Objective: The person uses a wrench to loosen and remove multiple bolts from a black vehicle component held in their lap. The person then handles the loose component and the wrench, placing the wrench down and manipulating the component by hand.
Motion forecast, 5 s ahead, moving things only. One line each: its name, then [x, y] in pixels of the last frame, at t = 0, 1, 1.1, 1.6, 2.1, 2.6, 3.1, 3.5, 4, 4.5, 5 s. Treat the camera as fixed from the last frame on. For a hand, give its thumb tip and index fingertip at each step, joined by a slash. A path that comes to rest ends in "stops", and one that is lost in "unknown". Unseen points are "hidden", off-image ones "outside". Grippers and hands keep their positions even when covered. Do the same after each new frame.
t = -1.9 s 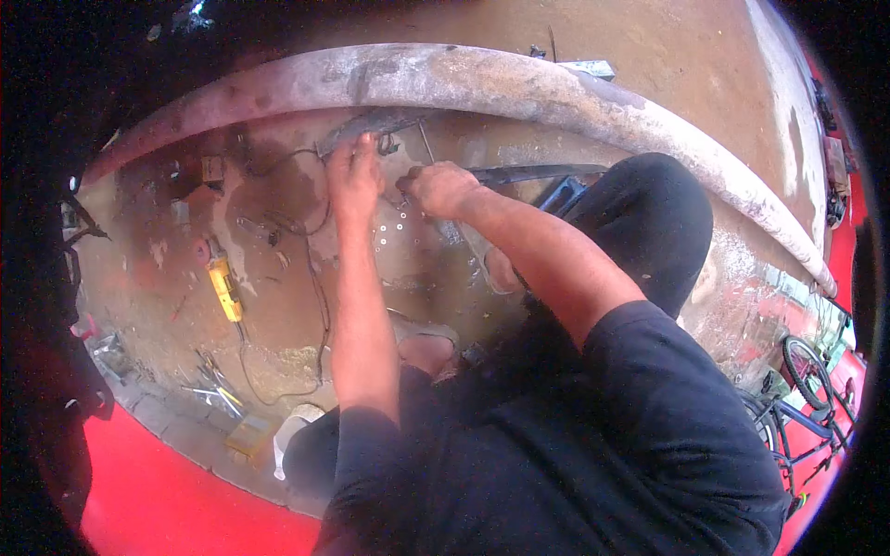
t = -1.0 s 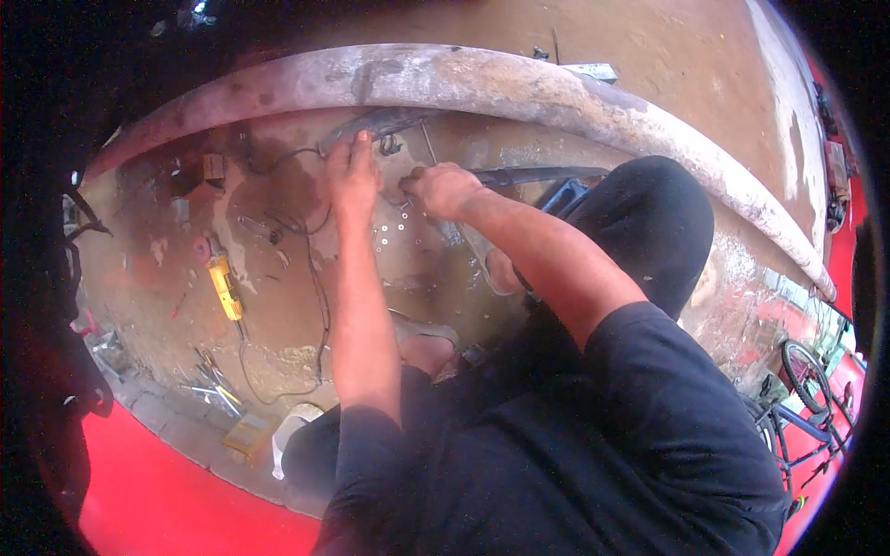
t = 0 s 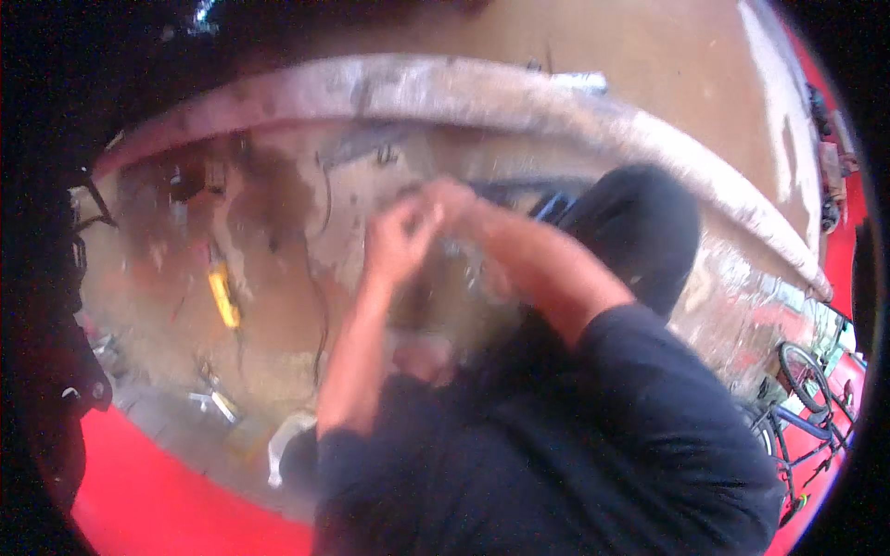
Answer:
black vehicle panel with bolt bracket: [512, 189] [311, 231] [302, 250] [271, 338] [372, 327] [381, 396] [332, 362] [337, 367] [320, 351] [308, 351] [295, 350]
silver ring wrench: hidden hidden hidden [248, 547] [254, 550] outside [337, 489] [334, 531] [311, 477] [340, 441] [346, 432]
left hand: [434, 213]/[423, 210] [425, 484]/[418, 485] [397, 498]/[389, 500] outside/[243, 548] outside/[204, 542] outside [275, 520]/[252, 495] outside/[270, 542] [260, 513]/[232, 492] [312, 474]/[295, 439] [354, 451]/[337, 428]
right hand: [419, 225]/[418, 222] [399, 228]/[334, 190] [387, 248]/[317, 218] [353, 339]/[283, 328] [417, 309]/[390, 278] [391, 409]/[386, 404] [385, 446]/[374, 424] [380, 439]/[337, 423] [388, 437]/[321, 413] [367, 436]/[335, 411] [359, 437]/[327, 410]

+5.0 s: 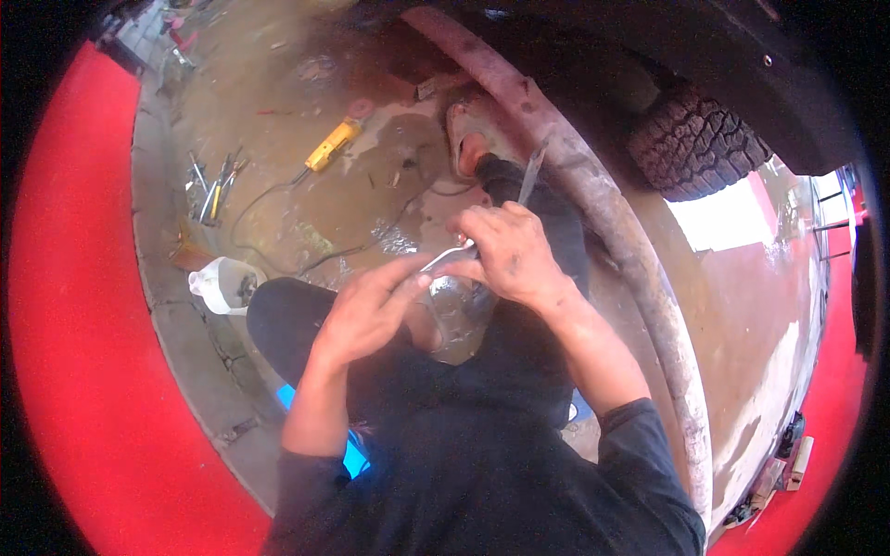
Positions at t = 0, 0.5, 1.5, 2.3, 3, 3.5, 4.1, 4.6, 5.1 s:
black vehicle panel with bolt bracket: [530, 181] [512, 183] [504, 198] [520, 193] [467, 186] [512, 209] [527, 193] [509, 213] [515, 210]
silver ring wrench: [434, 263] [403, 229] [381, 218] [390, 203] [386, 227] [384, 242] [415, 218] [384, 215] [386, 244]
left hand: [420, 281]/[423, 257] [396, 250]/[394, 216] [389, 214]/[368, 217] [390, 202]/[385, 201] [369, 231]/[369, 221] [368, 240]/[375, 221] [412, 230]/[414, 197] [367, 237]/[372, 212] [386, 242]/[392, 211]
right hand: [442, 275]/[458, 232] [416, 230]/[419, 202] [403, 212]/[414, 191] [420, 205]/[435, 198] [379, 193]/[380, 182] [421, 248]/[433, 246] [438, 219]/[446, 209] [407, 215]/[413, 200] [421, 243]/[433, 233]

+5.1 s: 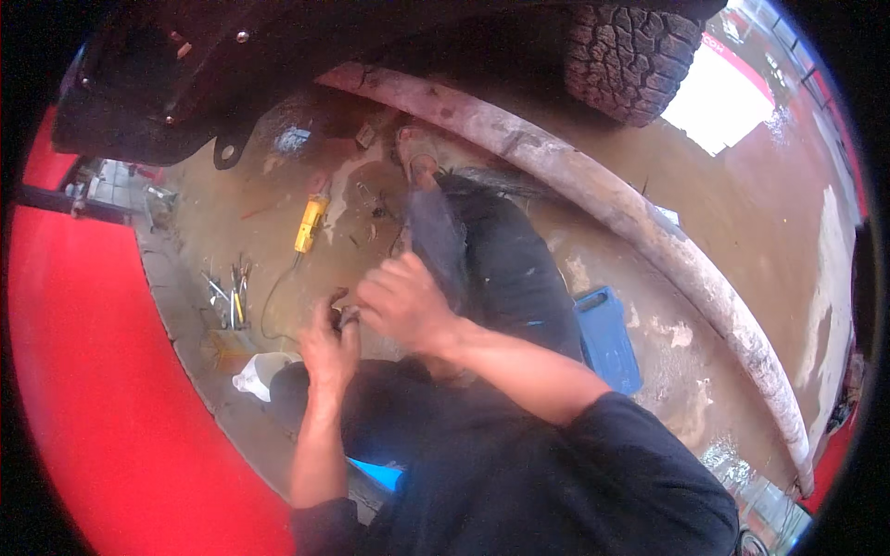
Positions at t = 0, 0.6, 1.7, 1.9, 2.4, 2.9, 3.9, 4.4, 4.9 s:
black vehicle panel with bolt bracket: [435, 239] [435, 213] [436, 211] [434, 212] [398, 232] [386, 244] [374, 220] [386, 229] [386, 227]
silver ring wrench: [346, 314] [377, 286] [385, 300] [375, 295] [335, 288] [314, 317] [351, 278] [343, 310] [348, 309]
left hand: [346, 313]/[340, 285] [379, 295]/[379, 281] [391, 303]/[368, 307] [383, 302]/[364, 308] [332, 299]/[332, 309] [330, 354]/[319, 326] [337, 265]/[343, 258] [374, 337]/[364, 310] [321, 305]/[325, 292]
right hand: [362, 308]/[365, 298] [390, 285]/[389, 265] [405, 294]/[397, 267] [395, 290]/[389, 270] [340, 279]/[335, 264] [322, 289]/[316, 281] [359, 290]/[336, 249] [347, 277]/[326, 238] [369, 303]/[340, 255]

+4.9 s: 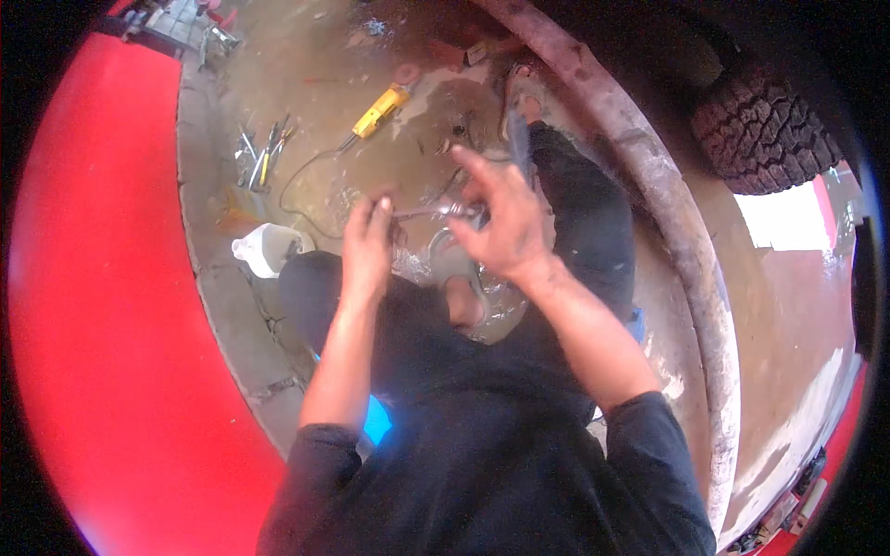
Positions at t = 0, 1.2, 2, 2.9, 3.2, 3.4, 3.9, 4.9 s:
black vehicle panel with bolt bracket: [520, 150] [563, 144] [557, 172] [559, 132] [554, 136] [561, 141] [565, 219] [577, 139]
silver ring wrench: [416, 214] [459, 211] [453, 226] [463, 196] [457, 196] [467, 199] [527, 242] [476, 220]
left hand: [388, 197]/[397, 184] [398, 213]/[404, 187] [417, 210]/[428, 206] [440, 241]/[454, 197] [430, 243]/[446, 197] [442, 238]/[452, 200] [526, 211]/[502, 217] [470, 244]/[459, 215]
right hand: [454, 218]/[457, 152] [484, 204]/[493, 195] [527, 208]/[542, 197] [483, 194]/[494, 184] [475, 193]/[486, 187] [481, 197]/[495, 189] [540, 258]/[551, 247] [505, 204]/[515, 194]

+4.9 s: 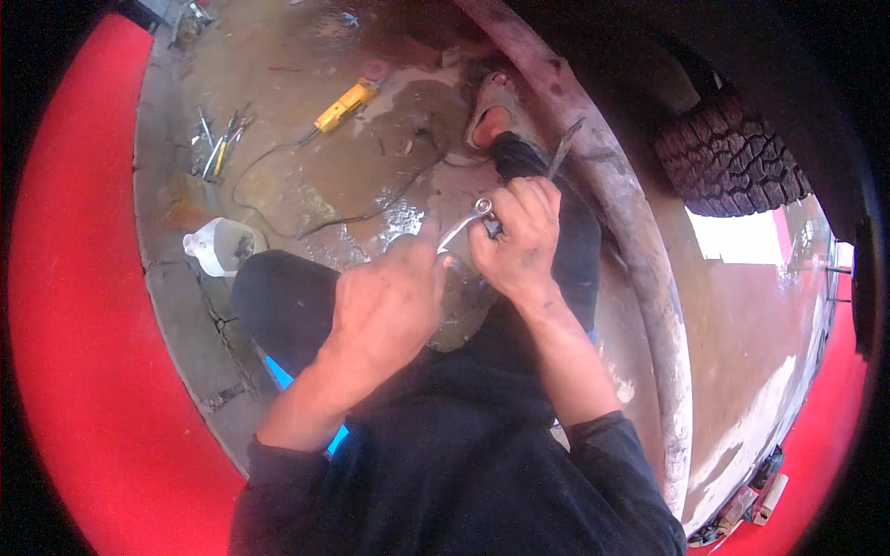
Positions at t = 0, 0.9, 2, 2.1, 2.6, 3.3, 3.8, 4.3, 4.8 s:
black vehicle panel with bolt bracket: [559, 158] [547, 247] [544, 223] [538, 225] [477, 238] [503, 238] [525, 223] [526, 210] [575, 179]
silver ring wrench: [451, 234] [494, 187] [512, 203] [513, 201] [461, 178] [485, 166] [520, 145] [512, 131] [511, 162]
left hand: [443, 258]/[432, 227] [476, 214]/[475, 193] [494, 206]/[507, 188] [496, 206]/[508, 189] [448, 188]/[451, 171] [470, 194]/[478, 181] [508, 127]/[510, 122] [494, 126]/[504, 118] [500, 164]/[497, 157]
right hand: [478, 217]/[489, 208] [531, 285]/[534, 271] [532, 239]/[557, 191] [535, 233]/[560, 194] [488, 180]/[506, 175] [505, 176]/[528, 144] [538, 201]/[572, 137] [536, 190]/[567, 135] [549, 166]/[569, 156]

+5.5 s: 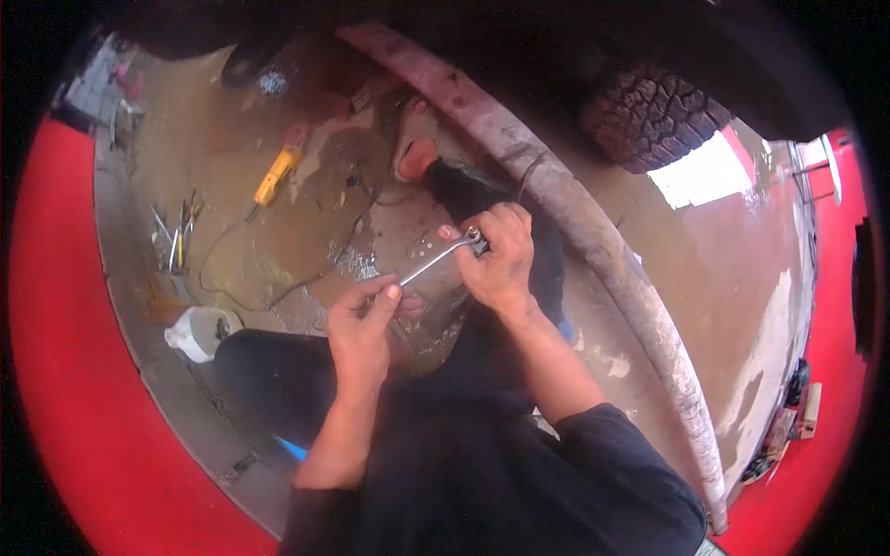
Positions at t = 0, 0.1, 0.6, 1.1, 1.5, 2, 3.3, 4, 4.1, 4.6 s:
black vehicle panel with bolt bracket: [512, 203] [529, 195] [543, 197] [540, 201] [540, 198] [541, 198] [514, 209] [464, 209] stops
silver ring wrench: [428, 264] [445, 264] [456, 272] [453, 262] [450, 265] [445, 260] [441, 206] [441, 113] [451, 123] [382, 168]
left hand: [394, 290]/[394, 279] [419, 297]/[415, 282] [448, 303]/[443, 270] [440, 293]/[441, 263] [442, 292]/[440, 259] [422, 272]/[418, 257] [495, 150]/[488, 167] [495, 105]/[472, 133] [499, 122]/[470, 140] [471, 103]/[449, 113]
right hand: [447, 231]/[471, 232] [457, 227]/[480, 228] [456, 235]/[472, 212] [452, 238]/[468, 225] [447, 230]/[464, 216] [458, 244]/[478, 241] [424, 272]/[442, 250] [365, 233]/[377, 215] stops

